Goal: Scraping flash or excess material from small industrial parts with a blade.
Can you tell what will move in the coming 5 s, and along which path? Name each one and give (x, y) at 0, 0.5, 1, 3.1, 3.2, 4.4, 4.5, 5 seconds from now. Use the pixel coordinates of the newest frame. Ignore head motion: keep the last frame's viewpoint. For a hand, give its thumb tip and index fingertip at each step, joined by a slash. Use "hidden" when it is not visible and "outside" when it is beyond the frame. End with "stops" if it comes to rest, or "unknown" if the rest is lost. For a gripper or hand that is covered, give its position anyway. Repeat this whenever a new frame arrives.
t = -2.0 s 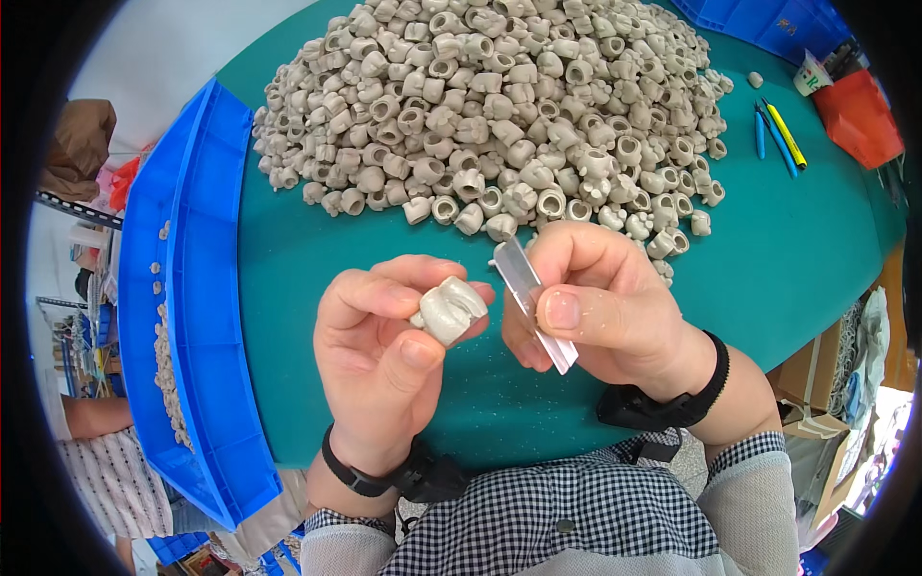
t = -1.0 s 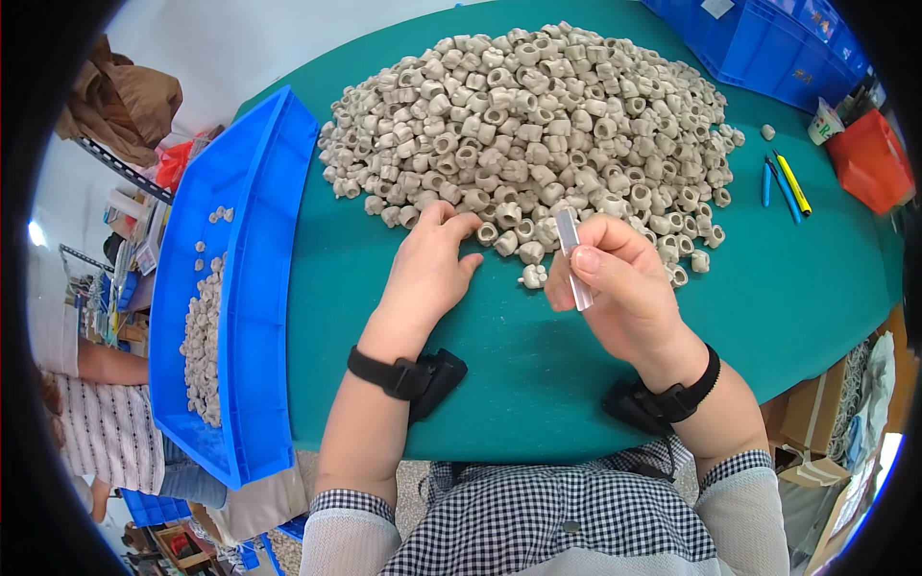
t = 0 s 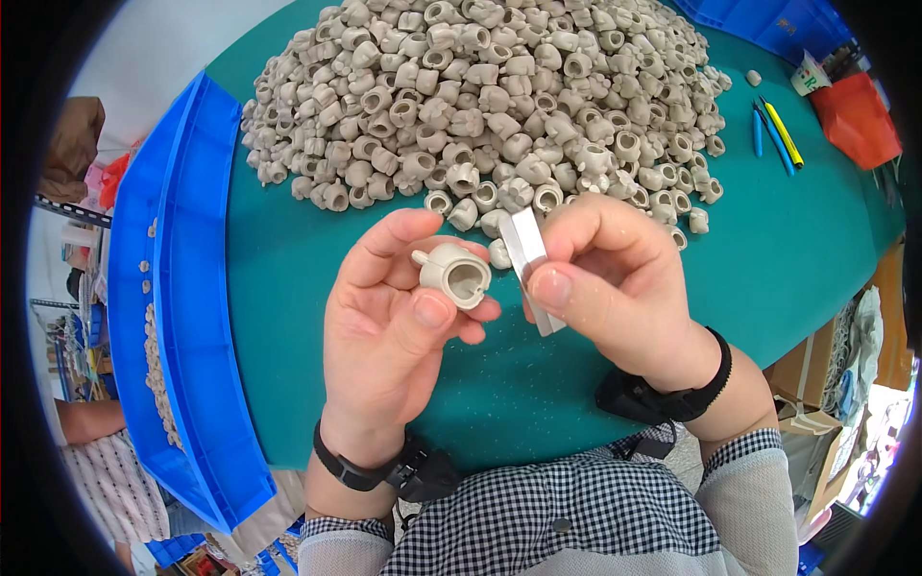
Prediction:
flat metal scraping blade: (532, 271) (513, 299) (510, 295) (507, 297) (507, 298) (521, 292) stops
small beige hollow molded part: (454, 275) (454, 293) (454, 297) (449, 305) (449, 305) (453, 292) (456, 291) (463, 304)
left hand: (435, 309)/(440, 221) (437, 323)/(437, 238) (442, 334)/(432, 241) (446, 351)/(419, 255) (446, 352)/(418, 257) (420, 320)/(412, 263) (427, 327)/(411, 268) (470, 372)/(410, 315)
right hand: (548, 280)/(546, 275) (529, 318)/(534, 308) (523, 318)/(532, 305) (523, 322)/(532, 308) (521, 320)/(531, 308) (535, 307)/(542, 293) (535, 311)/(544, 294) (531, 325)/(541, 301)

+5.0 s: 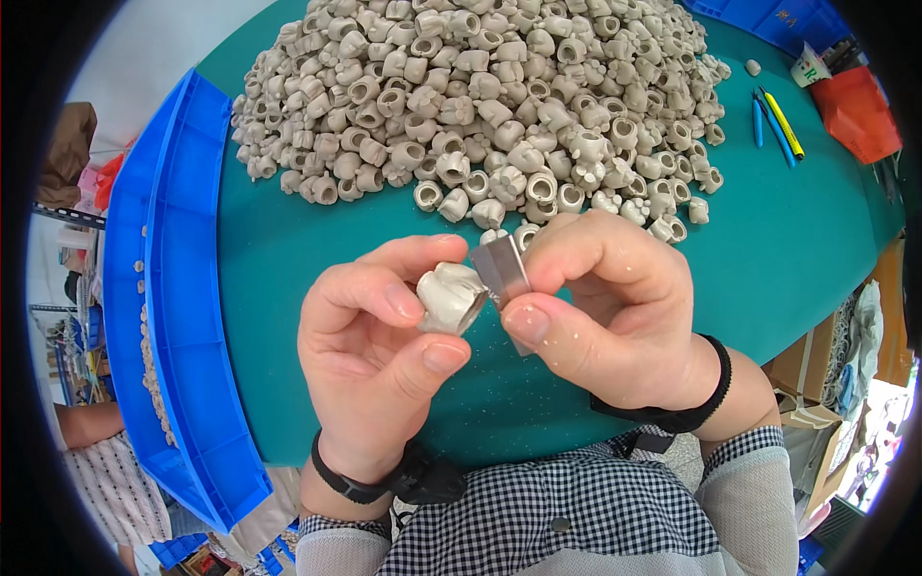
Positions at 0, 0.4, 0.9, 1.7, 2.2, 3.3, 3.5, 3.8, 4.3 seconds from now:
flat metal scraping blade: (509, 291) (507, 288) (506, 286) (499, 275) (550, 293) (565, 225) (559, 227) (548, 234) (533, 276)
small beige hollow molded part: (454, 206) (454, 206) (454, 206) (454, 206) (454, 206) (454, 206) (448, 211) (496, 283) (370, 397)

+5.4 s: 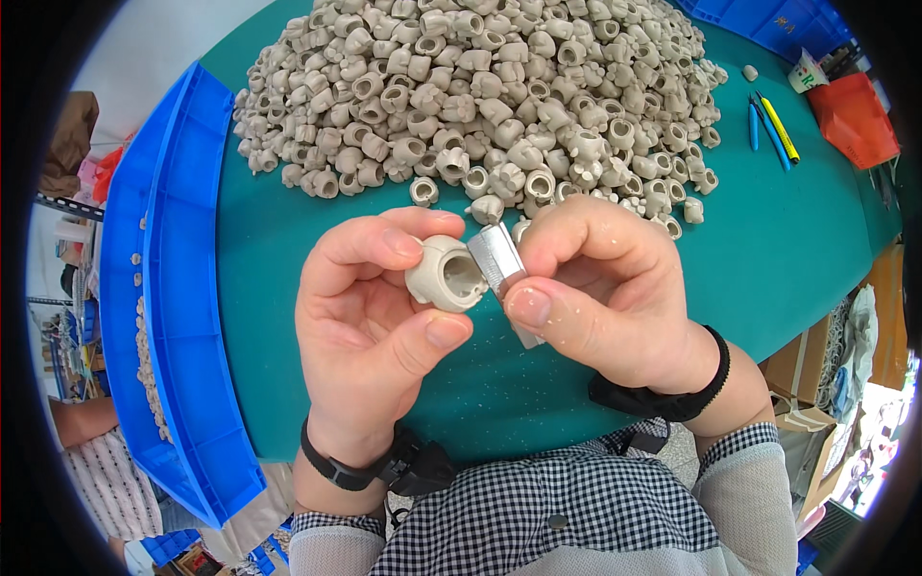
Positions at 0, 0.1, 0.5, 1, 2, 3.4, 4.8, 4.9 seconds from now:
small beige hollow molded part: (445, 274) (445, 273) (444, 273) (439, 275) (436, 276) (439, 252) (457, 283) (456, 285)
left hand: (466, 342)/(400, 242) (464, 338)/(400, 242) (467, 338)/(400, 247) (467, 341)/(398, 250) (467, 337)/(396, 261) (427, 290)/(404, 203) (479, 339)/(403, 288) (480, 339)/(402, 288)

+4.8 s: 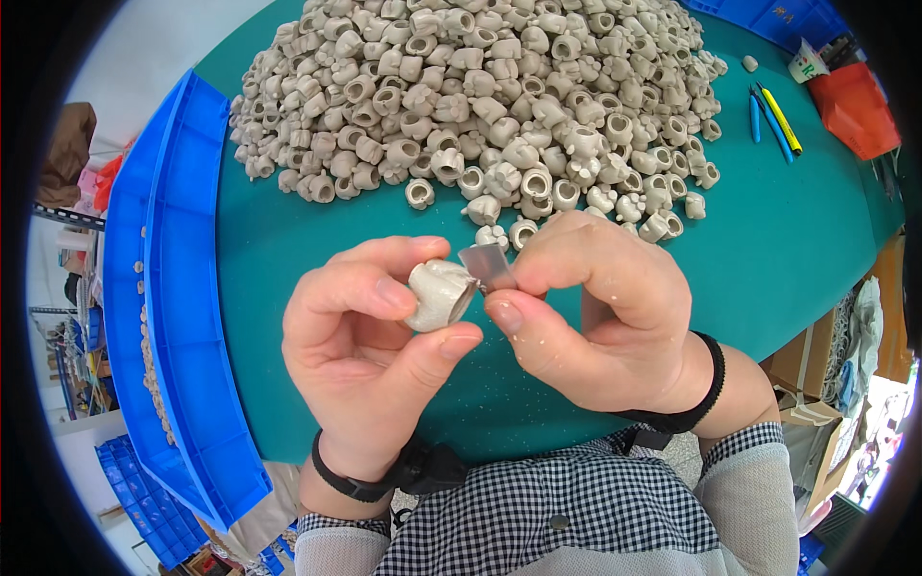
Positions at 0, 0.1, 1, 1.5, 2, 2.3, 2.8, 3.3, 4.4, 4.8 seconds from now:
flat metal scraping blade: (491, 275) (491, 278) (489, 308) (505, 302) (492, 303) (489, 293) (481, 282) (483, 277) (489, 288) (515, 290)

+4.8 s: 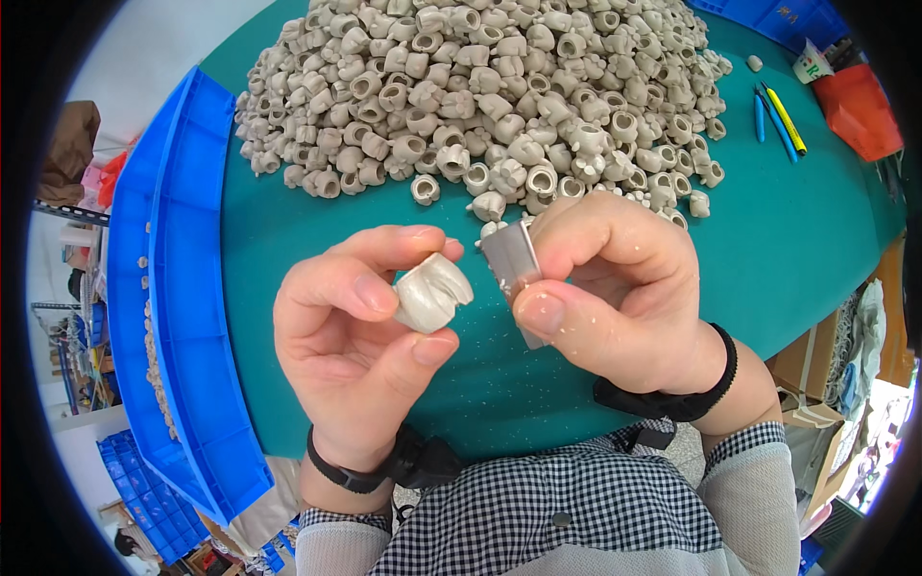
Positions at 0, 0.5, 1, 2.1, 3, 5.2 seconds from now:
flat metal scraping blade: (519, 282) (531, 260) (559, 228) (528, 239) hidden (500, 284)
small beige hollow molded part: (432, 292) (400, 259) hidden hidden hidden hidden
small beige hollow molded part: (425, 189) (425, 189) (425, 189) (456, 247) (410, 277) (401, 292)
left hand: (456, 371)/(369, 294) (398, 315)/(359, 261) (81, 315)/(92, 247) (462, 285)/(458, 212) (450, 317)/(429, 193) (375, 329)/(397, 234)
right hand: (528, 313)/(541, 291) (542, 284)/(548, 273) (561, 231)/(568, 234) (540, 246)/(544, 244) unknown

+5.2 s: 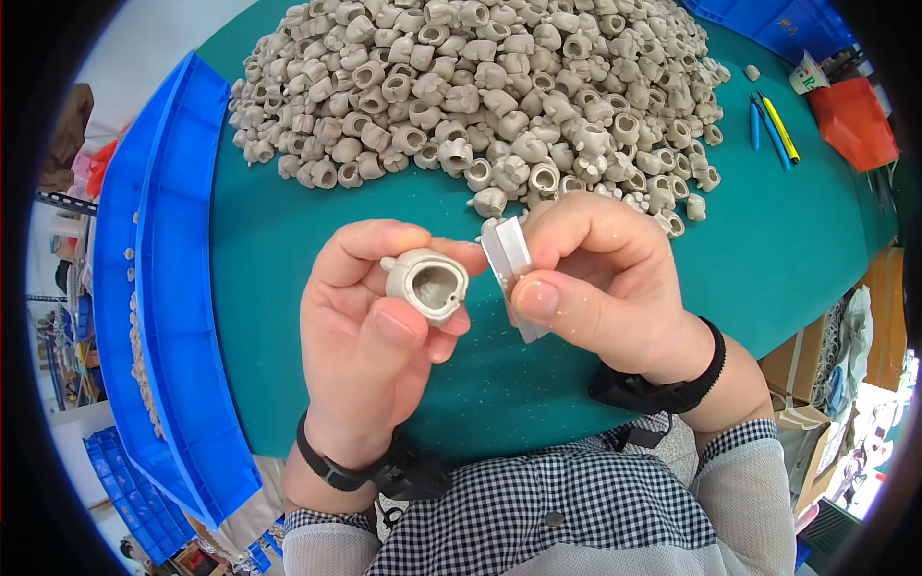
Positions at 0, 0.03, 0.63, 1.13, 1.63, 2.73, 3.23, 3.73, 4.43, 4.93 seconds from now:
flat metal scraping blade: (516, 279) (514, 280) (518, 277) (518, 273) (513, 269) (508, 287) (551, 277) (549, 284) (513, 284) (497, 280)
small beige hollow molded part: (428, 284) (426, 284) (446, 272) (462, 276) (462, 280) (457, 284) (460, 281) (458, 294) (458, 283) (454, 282)
left hand: (391, 325)/(408, 225) (389, 321)/(408, 225) (415, 306)/(409, 209) (458, 331)/(424, 236) (472, 338)/(426, 241) (467, 349)/(427, 256) (444, 326)/(419, 230) (387, 306)/(430, 240) (461, 348)/(399, 284) (478, 335)/(413, 304)
right hand: (535, 294)/(536, 289) (533, 298)/(534, 291) (528, 293)/(536, 287) (531, 291)/(539, 273) (526, 297)/(535, 280) (527, 299)/(531, 293) (583, 271)/(556, 277) (576, 281)/(550, 281) (521, 323)/(534, 292) (519, 312)/(529, 296)

